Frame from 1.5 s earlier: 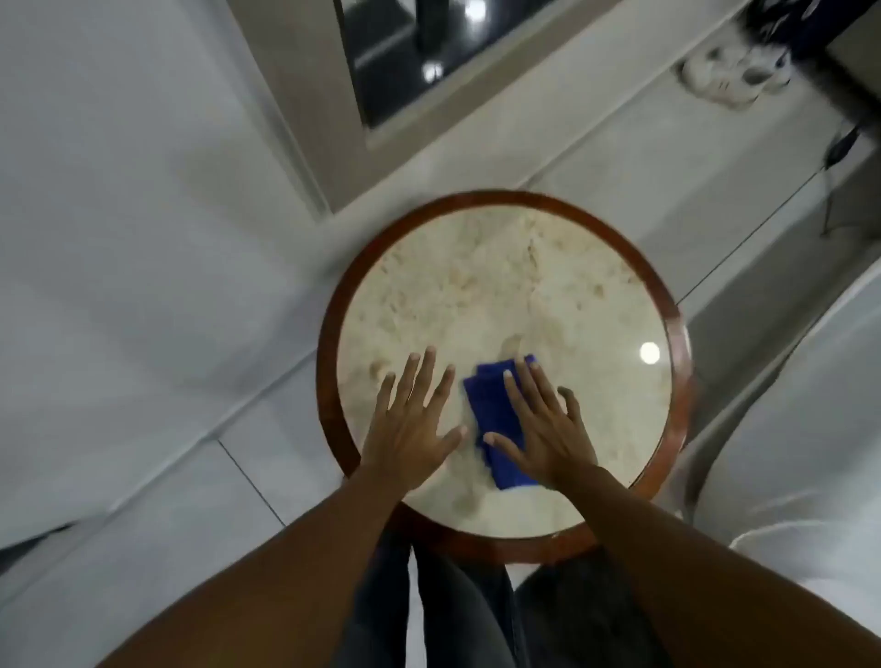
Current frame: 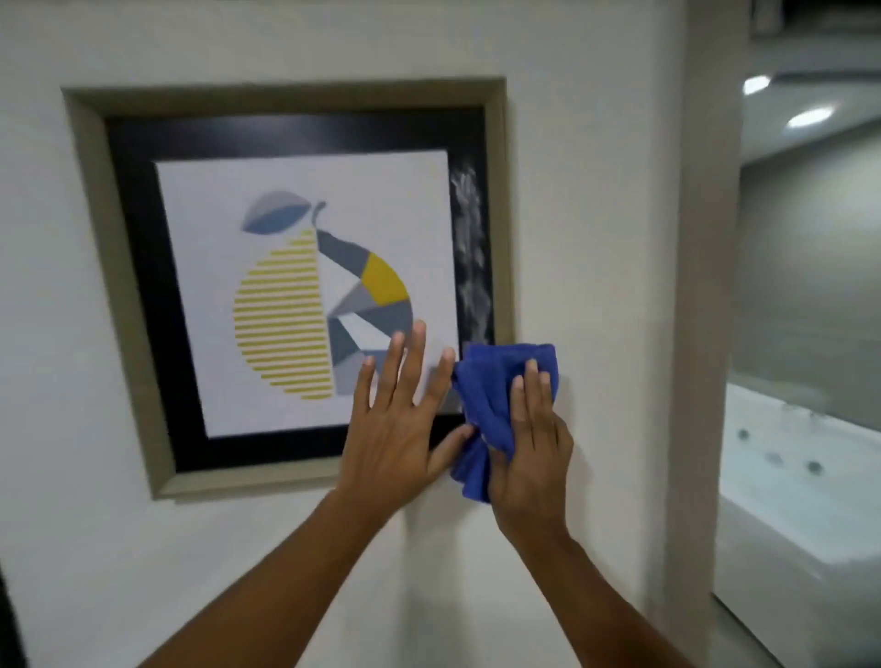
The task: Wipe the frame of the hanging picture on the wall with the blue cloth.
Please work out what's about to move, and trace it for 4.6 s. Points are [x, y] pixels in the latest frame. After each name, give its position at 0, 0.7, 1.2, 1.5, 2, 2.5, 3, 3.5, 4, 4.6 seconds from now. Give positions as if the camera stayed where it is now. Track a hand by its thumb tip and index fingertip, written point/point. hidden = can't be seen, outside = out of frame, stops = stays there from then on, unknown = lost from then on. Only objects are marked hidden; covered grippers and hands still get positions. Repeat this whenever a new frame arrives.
blue cloth: [504, 410] [456, 211] [472, 392] [462, 184] [461, 191] [459, 198] [456, 398] [482, 333] [466, 296] [478, 399]
left hand: [465, 408]/[439, 336] [404, 363]/[383, 300] stops
right hand: [493, 412]/[520, 370] [407, 205]/[464, 156] [423, 389]/[469, 345] [414, 193]/[457, 134] unknown

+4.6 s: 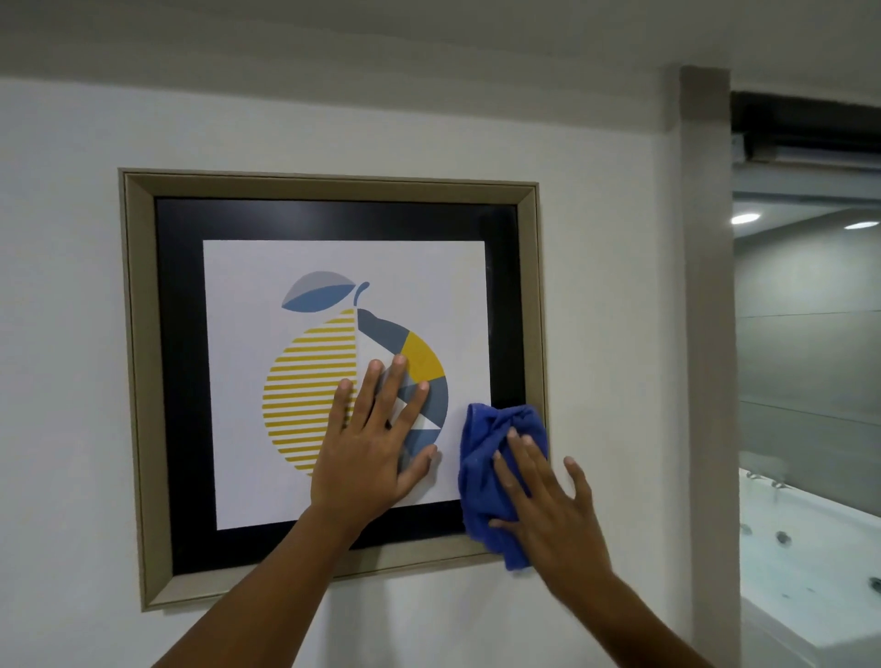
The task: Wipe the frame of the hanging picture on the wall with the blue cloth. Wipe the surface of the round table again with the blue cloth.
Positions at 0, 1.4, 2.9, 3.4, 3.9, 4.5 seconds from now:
blue cloth: [504, 479] [520, 485] [492, 383] [554, 578] outside outside
left hand: [430, 439]/[416, 377] [424, 447]/[415, 384] [426, 448]/[416, 386] [514, 567]/[509, 502] outside outside
right hand: [493, 510]/[503, 448] [505, 495]/[516, 435] [457, 390]/[496, 344] [554, 632]/[547, 567] outside outside

